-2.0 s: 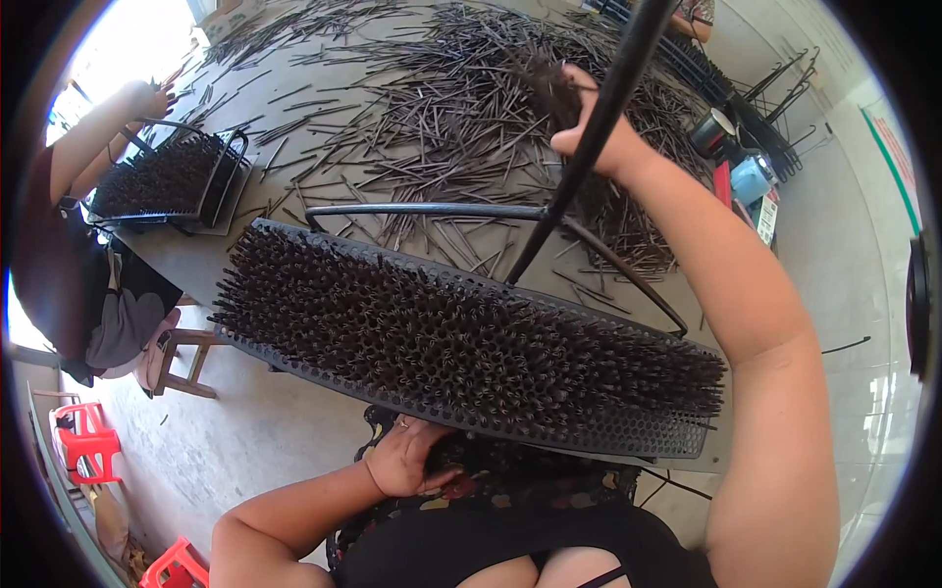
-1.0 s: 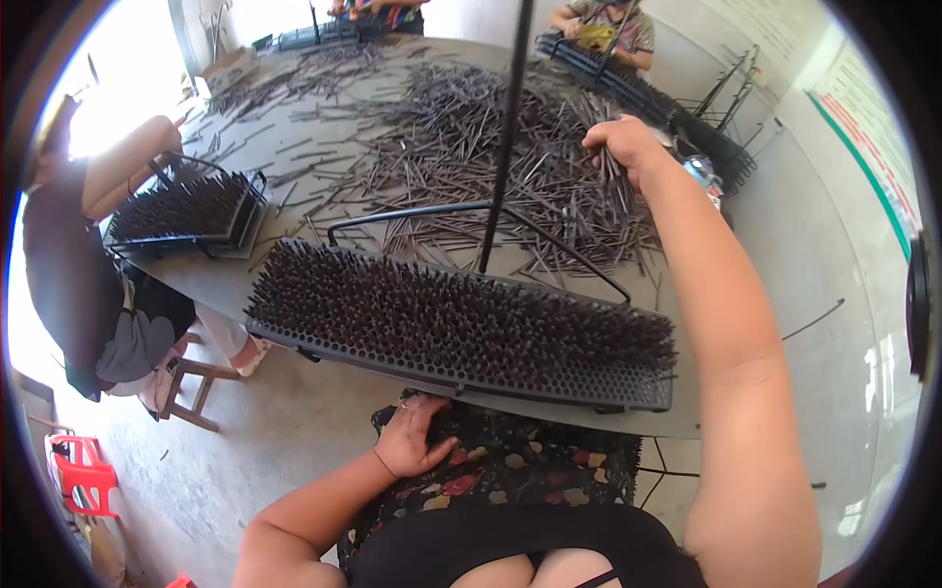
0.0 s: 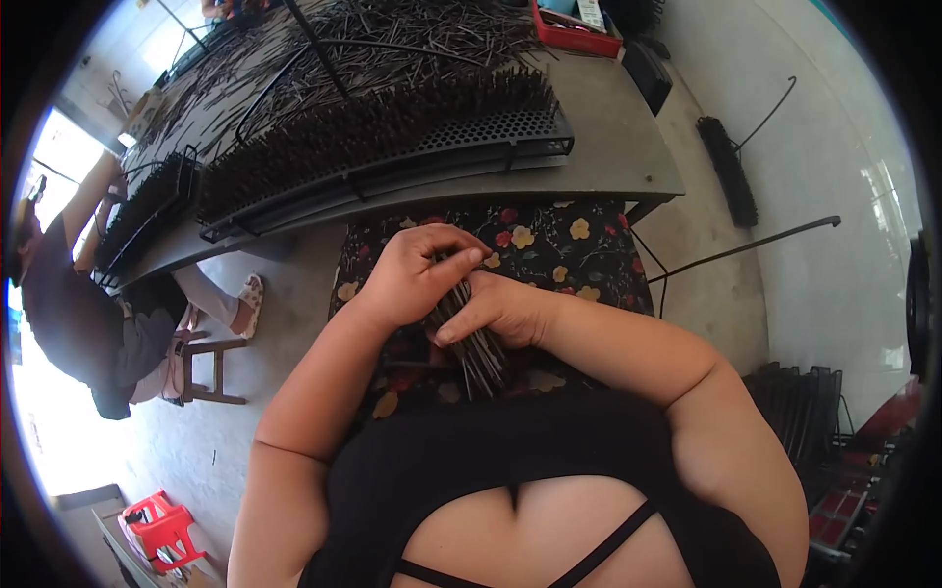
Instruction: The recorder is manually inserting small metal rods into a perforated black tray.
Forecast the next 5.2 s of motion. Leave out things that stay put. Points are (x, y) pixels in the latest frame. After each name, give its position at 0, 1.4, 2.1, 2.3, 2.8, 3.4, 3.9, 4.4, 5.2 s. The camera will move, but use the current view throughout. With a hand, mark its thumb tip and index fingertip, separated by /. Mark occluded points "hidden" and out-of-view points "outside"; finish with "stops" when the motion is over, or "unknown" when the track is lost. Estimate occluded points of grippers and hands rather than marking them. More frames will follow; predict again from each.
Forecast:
bundle of dark metal rods: (465, 323) (474, 239) (459, 236) (442, 240) (458, 254) (455, 256) (439, 243) stops
few dark metal rods: hidden hidden hidden hidden hidden hidden (467, 225) (535, 83) (511, 90)
left hand: (475, 253)/(473, 260) (430, 246)/(422, 258) (467, 249)/(453, 224) (470, 276)/(468, 245) (484, 283)/(492, 261) (481, 284)/(486, 269) (463, 249)/(466, 239) (471, 263)/(468, 257) unknown
right hand: (445, 336)/(422, 317) (450, 239)/(442, 221) (439, 236)/(433, 225) (423, 253)/(423, 228) (439, 211)/(422, 181) (457, 168)/(445, 162) (470, 202)/(465, 198) (538, 78)/(540, 67) (514, 91)/(508, 81)

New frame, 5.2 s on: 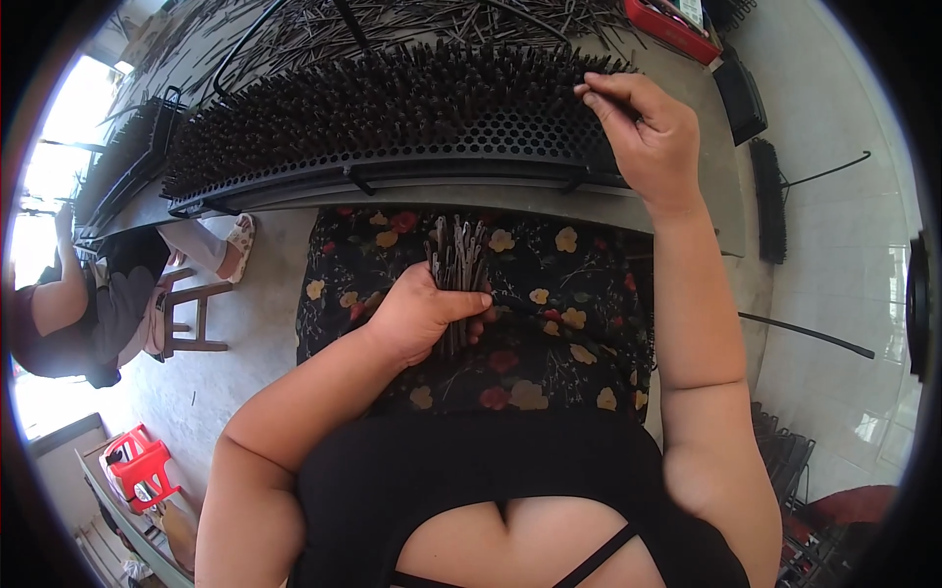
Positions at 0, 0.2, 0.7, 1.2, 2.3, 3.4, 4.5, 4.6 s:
bundle of dark metal rods: (458, 274) (458, 273) (458, 269) (464, 302) (493, 221) (466, 227) (480, 253) (479, 254)
right hand: (595, 92)/(590, 77) (589, 82)/(585, 67) (514, 167)/(510, 123) (447, 294)/(440, 266) (653, 103)/(701, 60) (653, 113)/(679, 98) (538, 240)/(540, 224) (537, 241)/(539, 225)

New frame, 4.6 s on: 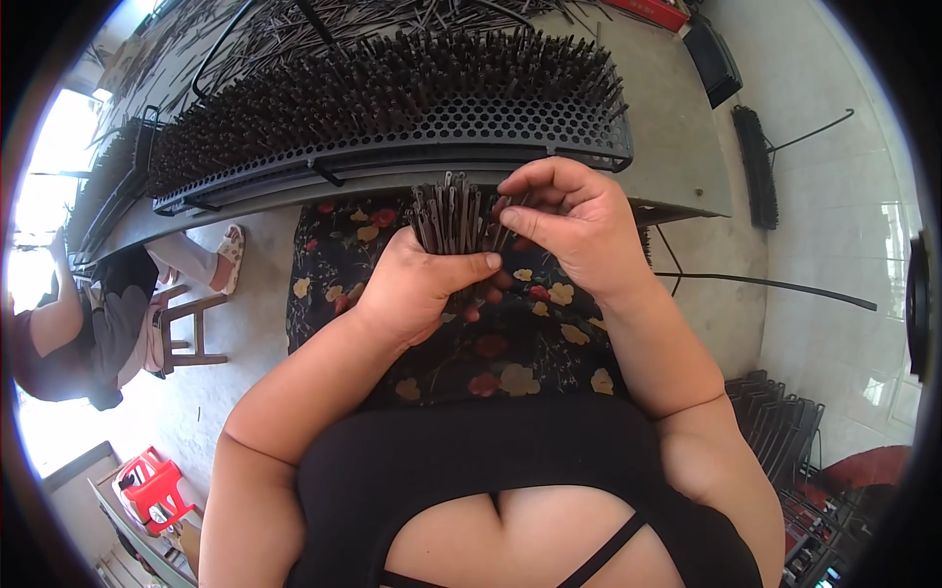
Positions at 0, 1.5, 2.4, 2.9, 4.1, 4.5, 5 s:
bundle of dark metal rods: (452, 229) (451, 228) (453, 224) (441, 217) (394, 221) stops
left hand: (497, 258)/(498, 242) (492, 261)/(494, 248) (476, 251)/(482, 234) (463, 243)/(474, 230) (426, 243)/(427, 233) stops
right hand: (507, 209)/(508, 194) (495, 219)/(493, 191) (629, 78)/(632, 66) (605, 78)/(603, 62) (523, 69)/(533, 49) (525, 68)/(536, 48) (515, 56)/(519, 37)

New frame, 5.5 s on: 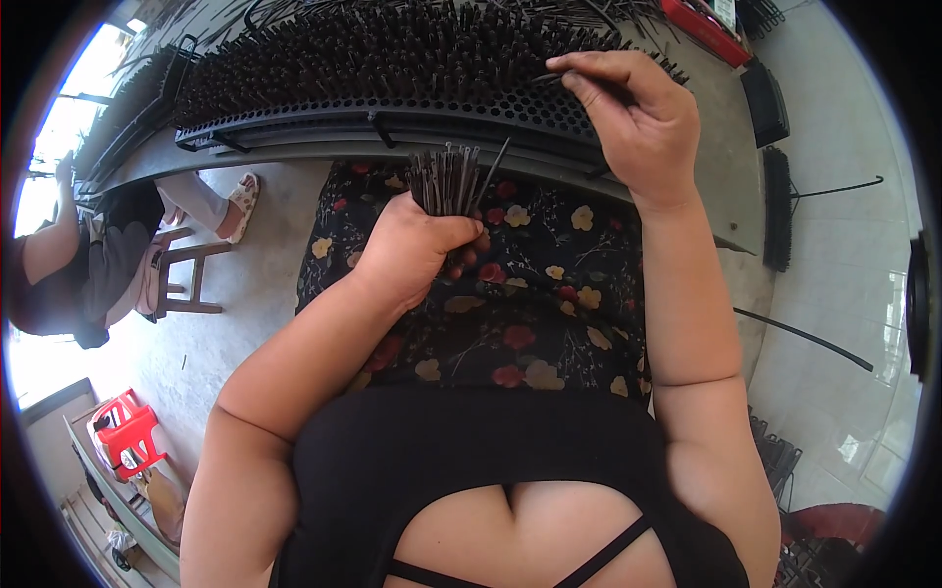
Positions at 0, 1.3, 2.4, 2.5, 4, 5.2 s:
bundle of dark metal rods: (446, 193) (448, 192) (470, 178) (474, 178) (466, 188) (462, 191)
left hand: (478, 223)/(478, 218) (482, 223)/(480, 219) (506, 204)/(509, 191) (509, 205)/(513, 191) (499, 215)/(497, 213) (500, 213)/(506, 201)
right hand: (568, 77)/(570, 64) (566, 90)/(566, 65) (547, 139)/(561, 107) (537, 153)/(548, 115) (647, 89)/(654, 73) (558, 146)/(562, 116)

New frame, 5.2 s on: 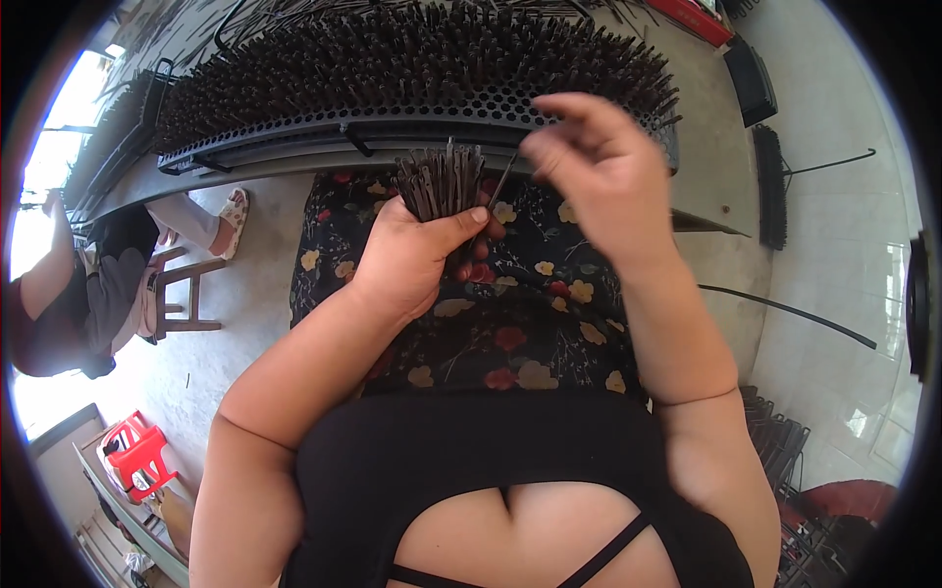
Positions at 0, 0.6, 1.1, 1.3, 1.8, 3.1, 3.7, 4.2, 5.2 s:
bundle of dark metal rods: (443, 194) (460, 197) (457, 200) (464, 200) (458, 199) stops
left hand: (483, 214)/(489, 202) (495, 223)/(497, 212) (493, 228)/(489, 226) (497, 228)/(495, 223) (491, 221)/(492, 212) (492, 232)/(490, 222) stops
right hand: (537, 142)/(540, 110) (520, 172)/(524, 151) (643, 83)/(647, 73) (617, 68)/(620, 57) (551, 144)/(558, 108) (646, 79)/(647, 63) (653, 106)/(652, 93) (711, 114)/(718, 103) (586, 143)/(588, 116)

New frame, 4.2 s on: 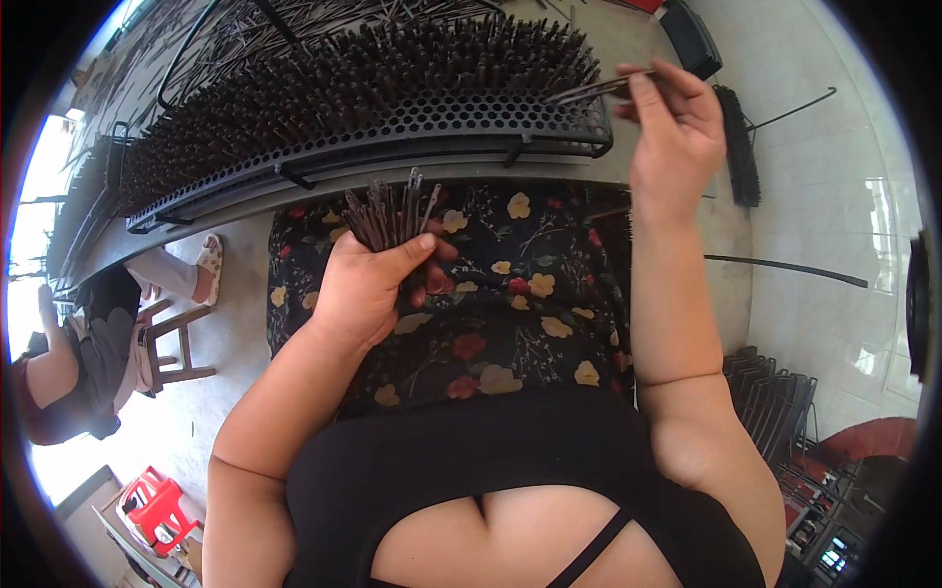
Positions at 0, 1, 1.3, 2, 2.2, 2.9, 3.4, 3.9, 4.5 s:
bundle of dark metal rods: (391, 225) (395, 223) (380, 224) (396, 209) (377, 213) (363, 216) (366, 214) (369, 212) (380, 217)
few dark metal rods: hidden hidden hidden (430, 167) (423, 158) (456, 80) (448, 75) (411, 71) hidden
left hand: (427, 236)/(434, 228) (431, 236)/(436, 230) (425, 233)/(430, 219) (427, 224)/(431, 209) (415, 224)/(418, 215) (400, 223)/(403, 226) unknown
right hand: (632, 78)/(638, 65) (504, 137)/(502, 109) (419, 210)/(415, 178) (435, 178)/(428, 143) (429, 165)/(428, 127) (469, 79)/(480, 65) (460, 75)/(467, 52) (424, 69)/(412, 51) (417, 166)/(411, 136)

